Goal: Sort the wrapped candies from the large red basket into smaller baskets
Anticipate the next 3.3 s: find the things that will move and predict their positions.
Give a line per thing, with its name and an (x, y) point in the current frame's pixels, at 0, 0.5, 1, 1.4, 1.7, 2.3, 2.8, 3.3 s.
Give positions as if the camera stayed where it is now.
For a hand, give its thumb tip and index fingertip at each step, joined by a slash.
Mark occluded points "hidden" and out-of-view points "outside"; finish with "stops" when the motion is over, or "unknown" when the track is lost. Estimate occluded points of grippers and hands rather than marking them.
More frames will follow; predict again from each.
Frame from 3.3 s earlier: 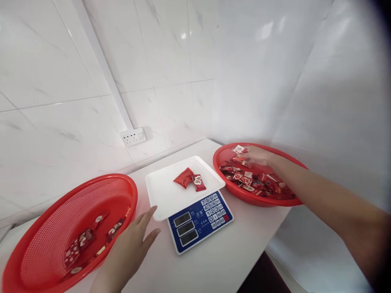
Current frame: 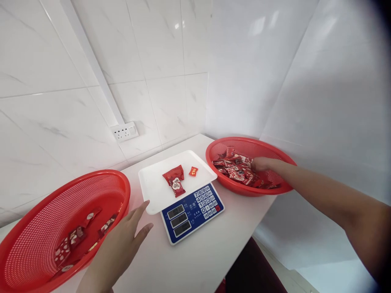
small orange-red candy: hidden hidden hidden (221, 192) (216, 249) (214, 239) (214, 237) (194, 228)
left hand: (148, 220)/(146, 201) (146, 223)/(147, 202) (147, 225)/(147, 203) (149, 225)/(147, 203) (192, 247)/(188, 226) (213, 244)/(205, 249) (210, 240)/(202, 250) (187, 235)/(184, 246)

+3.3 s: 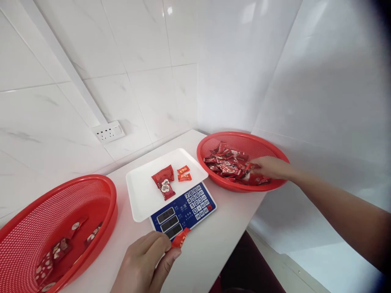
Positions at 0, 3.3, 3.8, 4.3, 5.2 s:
small orange-red candy: (180, 238) (120, 234) (69, 243) (70, 245) (141, 212)
red candy packet with round patterns: hidden (190, 166) (172, 187) stops
left hand: (172, 247)/(169, 260) (122, 237)/(124, 229) (73, 252)/(66, 248) (83, 243)/(71, 250) (144, 214)/(140, 192)
right hand: (251, 171)/(254, 173) (192, 171)/(191, 166) (225, 193)/(220, 187) (227, 196)/(223, 186) (228, 198)/(223, 188)

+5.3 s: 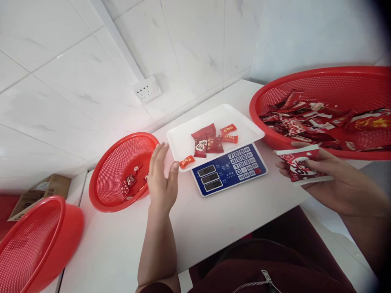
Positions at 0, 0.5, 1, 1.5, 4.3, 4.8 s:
small orange-red candy: (187, 161) (187, 161) (188, 161) (198, 148) hidden hidden
red snack packet with white edges: (302, 164) (297, 166) (310, 164) (332, 169) hidden hidden
maroon candy packet: hidden hidden hidden hidden (299, 97) (264, 204)
left hand: (176, 163)/(168, 145) (141, 186)/(136, 163) (186, 163)/(188, 157) (199, 151)/(200, 149) (208, 194)/(209, 189) (267, 214)/(261, 219)
right hand: (297, 159)/(289, 149) (294, 163)/(288, 157) (308, 162)/(299, 152) (327, 170)/(308, 163) (303, 96)/(302, 111) (266, 206)/(257, 210)

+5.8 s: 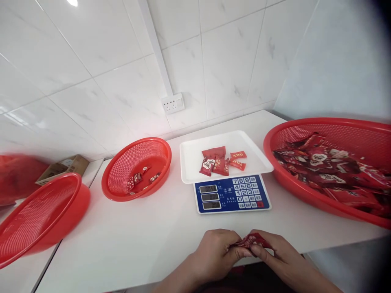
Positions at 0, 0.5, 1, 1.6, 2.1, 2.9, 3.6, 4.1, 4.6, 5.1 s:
red candy packet with round patterns: (221, 166) (221, 166) (226, 163) (221, 172) (205, 196) (241, 247) (261, 234) outside stops
maroon candy packet: (251, 242) (251, 241) (263, 231) (267, 230) (258, 212) (226, 159) stops
small red candy with gold lettering: hidden hidden hidden hidden hidden hidden hidden hidden (317, 156) (222, 168)
left hand: (252, 252)/(240, 259) (252, 251)/(248, 255) (233, 166)/(225, 157) (220, 168)/(218, 159) (208, 195)/(195, 179) (248, 271)/(230, 219) (246, 252)/(238, 256) (238, 236)/(237, 240) (227, 233)/(228, 237) (226, 238)/(230, 242)
right hand: (245, 242)/(250, 257) (249, 240)/(248, 245) (265, 227)/(263, 234) (271, 229)/(269, 237) (260, 208)/(261, 215) (242, 248)/(241, 248) (267, 230)/(262, 232) (329, 177)/(327, 179) (313, 158)/(322, 161) (229, 164)/(222, 160)

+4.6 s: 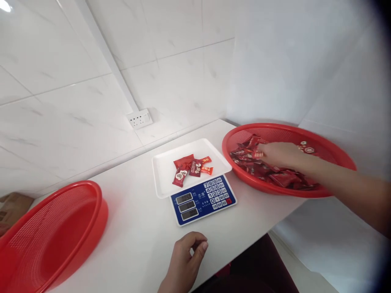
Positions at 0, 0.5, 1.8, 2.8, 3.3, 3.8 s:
plain red candy packet: (184, 162) (184, 162) (184, 162) (187, 161) (190, 167) (141, 163)
dark red candy with white flower label: (180, 177) (180, 177) (180, 177) (190, 168) (194, 165) (139, 159)
maroon candy packet: (196, 168) (196, 168) (196, 168) (194, 166) (194, 168) (143, 165)
small red candy with gold lettering: (258, 154) (193, 176) (194, 178) (194, 176) (195, 178) hidden
small red plastic basket: (52, 236) (52, 236) (70, 230) (77, 216) stops
left hand: (205, 241)/(207, 244) (205, 246)/(209, 249) (123, 216)/(109, 210) (204, 172)/(198, 161) (200, 172)/(195, 162) (144, 163)/(140, 156)
right hand: (255, 156)/(260, 157) (197, 172)/(191, 169) (214, 235)/(214, 242) stops

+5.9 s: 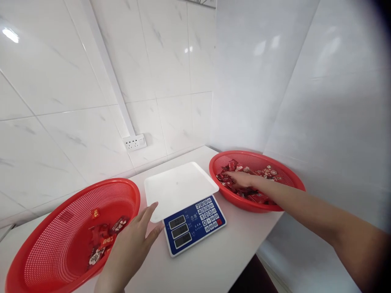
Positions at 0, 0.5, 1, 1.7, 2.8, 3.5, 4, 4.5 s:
bunch of wrapped candies: hidden hidden (229, 170) hidden (140, 195) (123, 195) (193, 263) (189, 247)
square dark red candy packet: hidden hidden hidden hidden (180, 178) (188, 191) stops
left hand: (160, 221)/(157, 204) (161, 223)/(158, 206) (162, 225)/(160, 207) (174, 215)/(169, 194) (137, 197)/(136, 192) (115, 201)/(119, 193) (178, 274)/(195, 247) (181, 255)/(190, 236)

